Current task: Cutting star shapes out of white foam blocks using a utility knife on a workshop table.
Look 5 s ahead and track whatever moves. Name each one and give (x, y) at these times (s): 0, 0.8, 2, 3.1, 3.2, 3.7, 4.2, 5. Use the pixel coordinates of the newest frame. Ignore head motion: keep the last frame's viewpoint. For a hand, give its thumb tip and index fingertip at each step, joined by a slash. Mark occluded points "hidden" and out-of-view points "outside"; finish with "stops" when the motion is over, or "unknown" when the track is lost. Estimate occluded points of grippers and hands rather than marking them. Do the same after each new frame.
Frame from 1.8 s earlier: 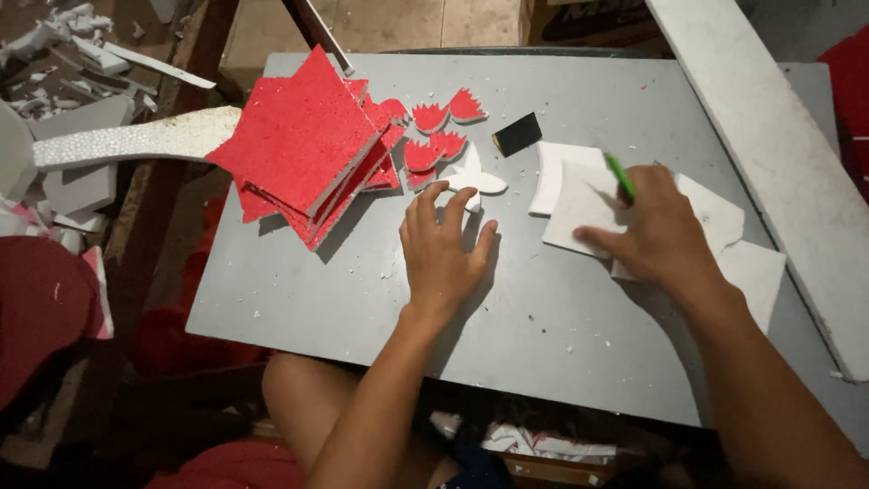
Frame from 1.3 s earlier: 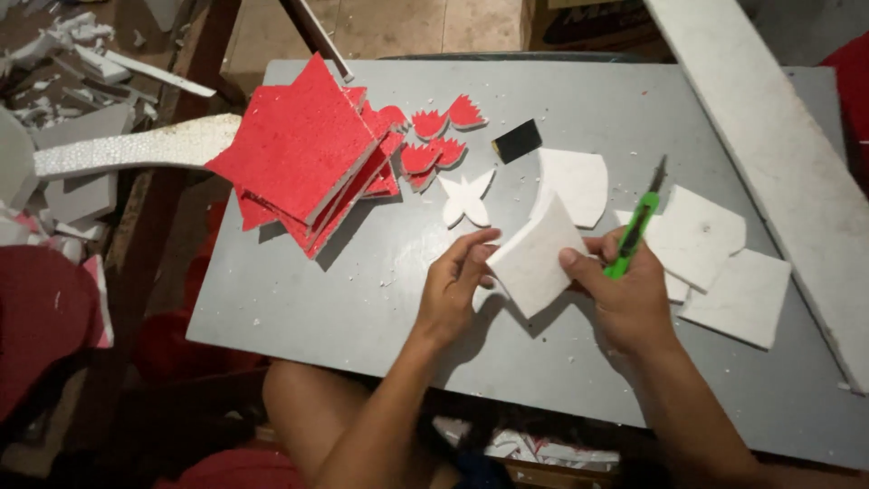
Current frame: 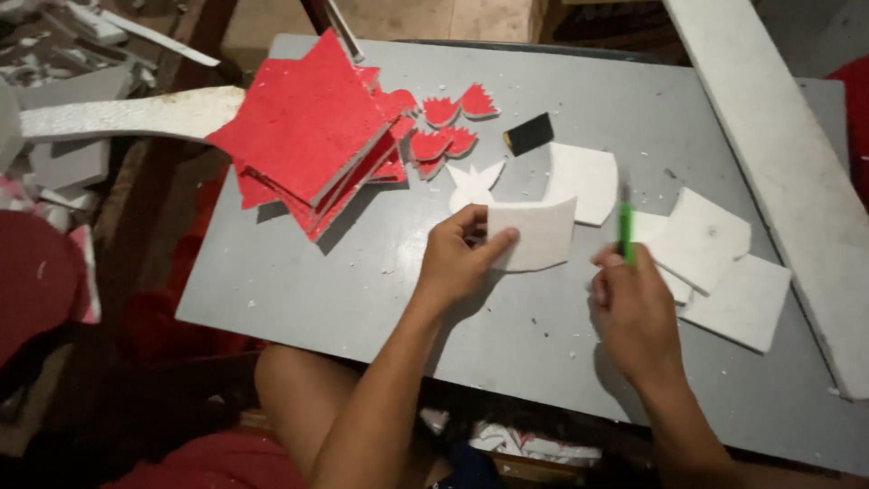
green utility knife: (626, 228) (558, 236) (541, 231) (576, 239) (613, 233) (582, 232) (578, 234) (567, 231)
left hand: (518, 235)/(508, 223) (516, 224)/(504, 204) (520, 236)/(510, 218) (512, 227)/(500, 233) (511, 229)/(501, 226) (519, 237)/(510, 223) (516, 236)/(511, 235) (517, 235)/(509, 241)
right hand: (617, 259)/(597, 266) (564, 269)/(559, 228) (552, 268)/(551, 235) (586, 278)/(582, 246) (615, 264)/(609, 232) (588, 255)/(588, 215) (586, 255)/(585, 220) (576, 252)/(573, 217)

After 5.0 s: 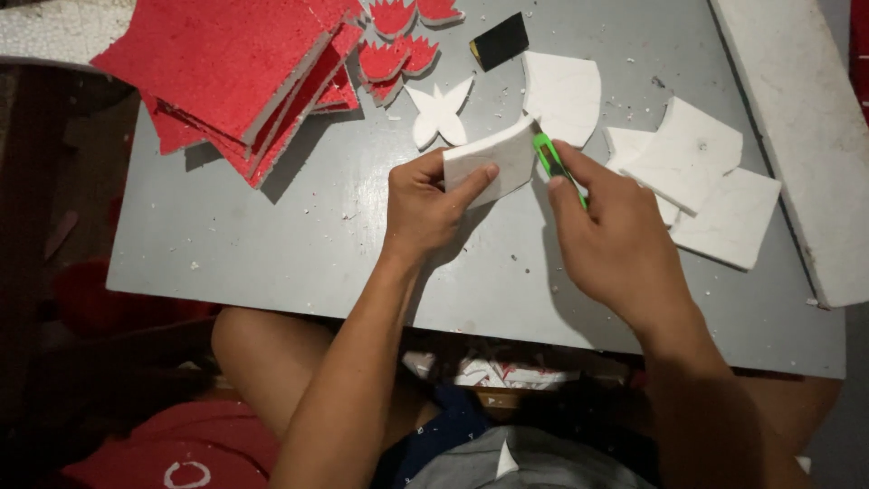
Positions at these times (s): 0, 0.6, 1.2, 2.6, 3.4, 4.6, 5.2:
green utility knife: (550, 159) (541, 172) (537, 152) (532, 171) (527, 170) (543, 183) (537, 116)
white foam block with traced outline: (492, 163) (488, 162) (484, 163) (484, 166) (485, 159) (478, 166) (479, 179)
left hand: (491, 169)/(482, 177) (489, 167)/(481, 173) (486, 166)/(480, 168) (500, 178)/(486, 173) (491, 174)/(480, 167) (489, 165)/(477, 158) (499, 180)/(476, 156)
right hand: (562, 182)/(555, 142) (550, 194)/(543, 154) (550, 171)/(533, 139) (545, 198)/(533, 160) (543, 196)/(527, 163) (561, 209)/(549, 165) (514, 126)/(519, 128)

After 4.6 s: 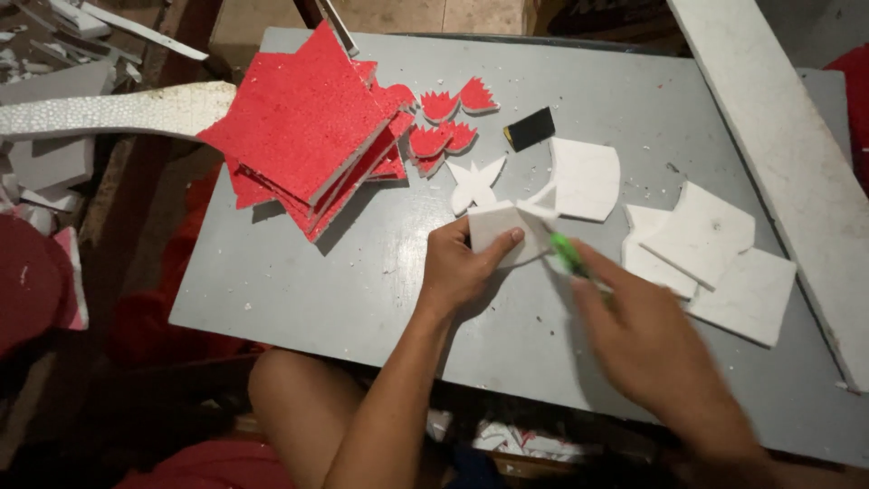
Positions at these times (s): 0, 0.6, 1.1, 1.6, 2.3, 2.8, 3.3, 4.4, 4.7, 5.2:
green utility knife: (569, 255) (564, 197) (591, 232) (559, 241) (551, 219) (556, 236) (555, 239) (554, 245) (559, 256) (550, 256)
right hand: (585, 280)/(574, 240) (543, 204)/(547, 205) (592, 263)/(573, 236) (561, 271)/(556, 227) (556, 243)/(556, 219) (559, 262)/(556, 233) (560, 267)/(553, 236) (564, 270)/(555, 243) (563, 283)/(553, 257) (555, 282)/(540, 257)

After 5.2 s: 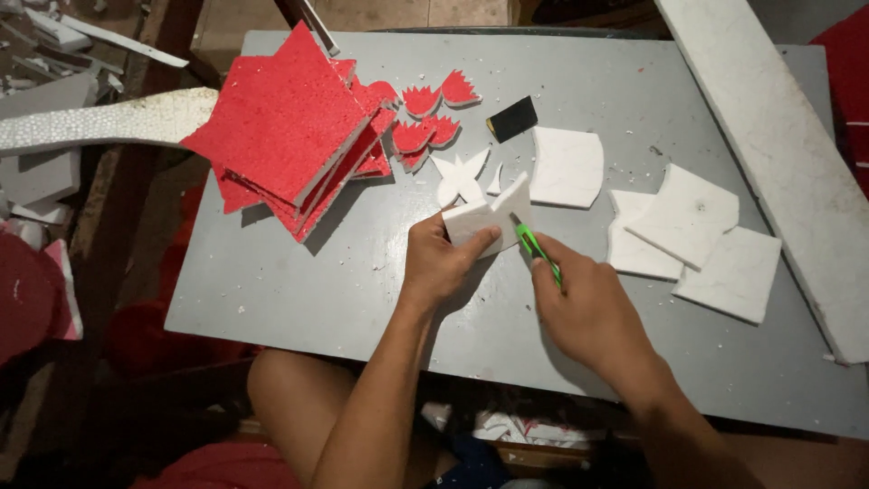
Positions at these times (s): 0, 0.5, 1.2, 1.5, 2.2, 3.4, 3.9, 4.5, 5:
green utility knife: (531, 243) (527, 242) (551, 205) (557, 202) (547, 229) (546, 241) (541, 231) (538, 230) (528, 231)
left hand: (502, 236)/(489, 224) (503, 234)/(491, 224) (493, 219)/(472, 190) (501, 219)/(481, 202) (499, 226)/(481, 208) (504, 227)/(488, 209) (504, 230)/(491, 211) stops
right hand: (536, 268)/(523, 245) (534, 260)/(518, 237) (541, 219)/(530, 214) (556, 219)/(545, 206) (560, 249)/(542, 226) (559, 252)/(542, 234) (552, 242)/(540, 226) (550, 245)/(535, 231) (543, 245)/(530, 231)

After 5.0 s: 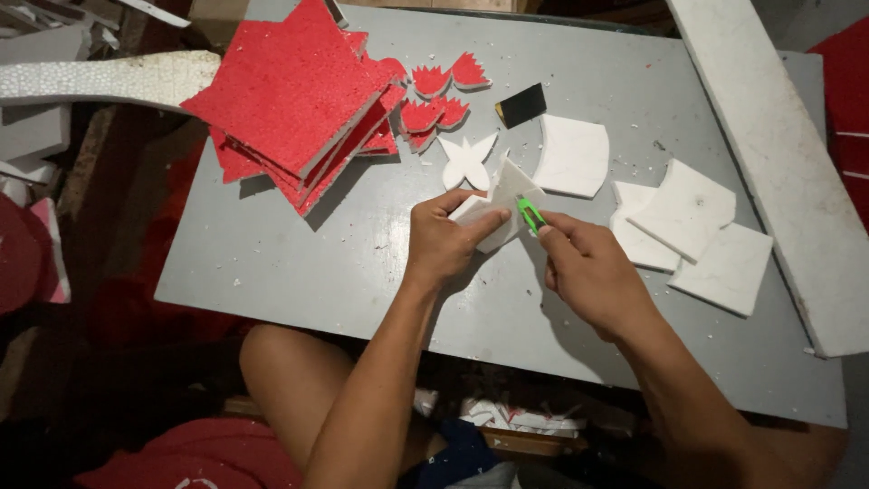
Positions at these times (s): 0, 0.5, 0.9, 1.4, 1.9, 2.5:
green utility knife: (531, 216) (530, 222) (612, 178) (625, 213) (721, 246) (710, 230)
white foam block with traced outline: (500, 206) (498, 203) (504, 214) (552, 209) (626, 231) (624, 209)
triangular foam offcut: hidden hidden (519, 136) (519, 136) (531, 142) (532, 180)
left hand: (511, 218)/(496, 201) (510, 214)/(493, 198) (510, 213)/(482, 176) (476, 176)/(441, 224) (500, 167)/(518, 155) (506, 202)/(516, 193)
right hand: (546, 230)/(531, 217) (547, 238)/(531, 225) (581, 204)/(577, 193) (588, 219)/(589, 226) (665, 253)/(668, 279) (665, 232)/(657, 259)

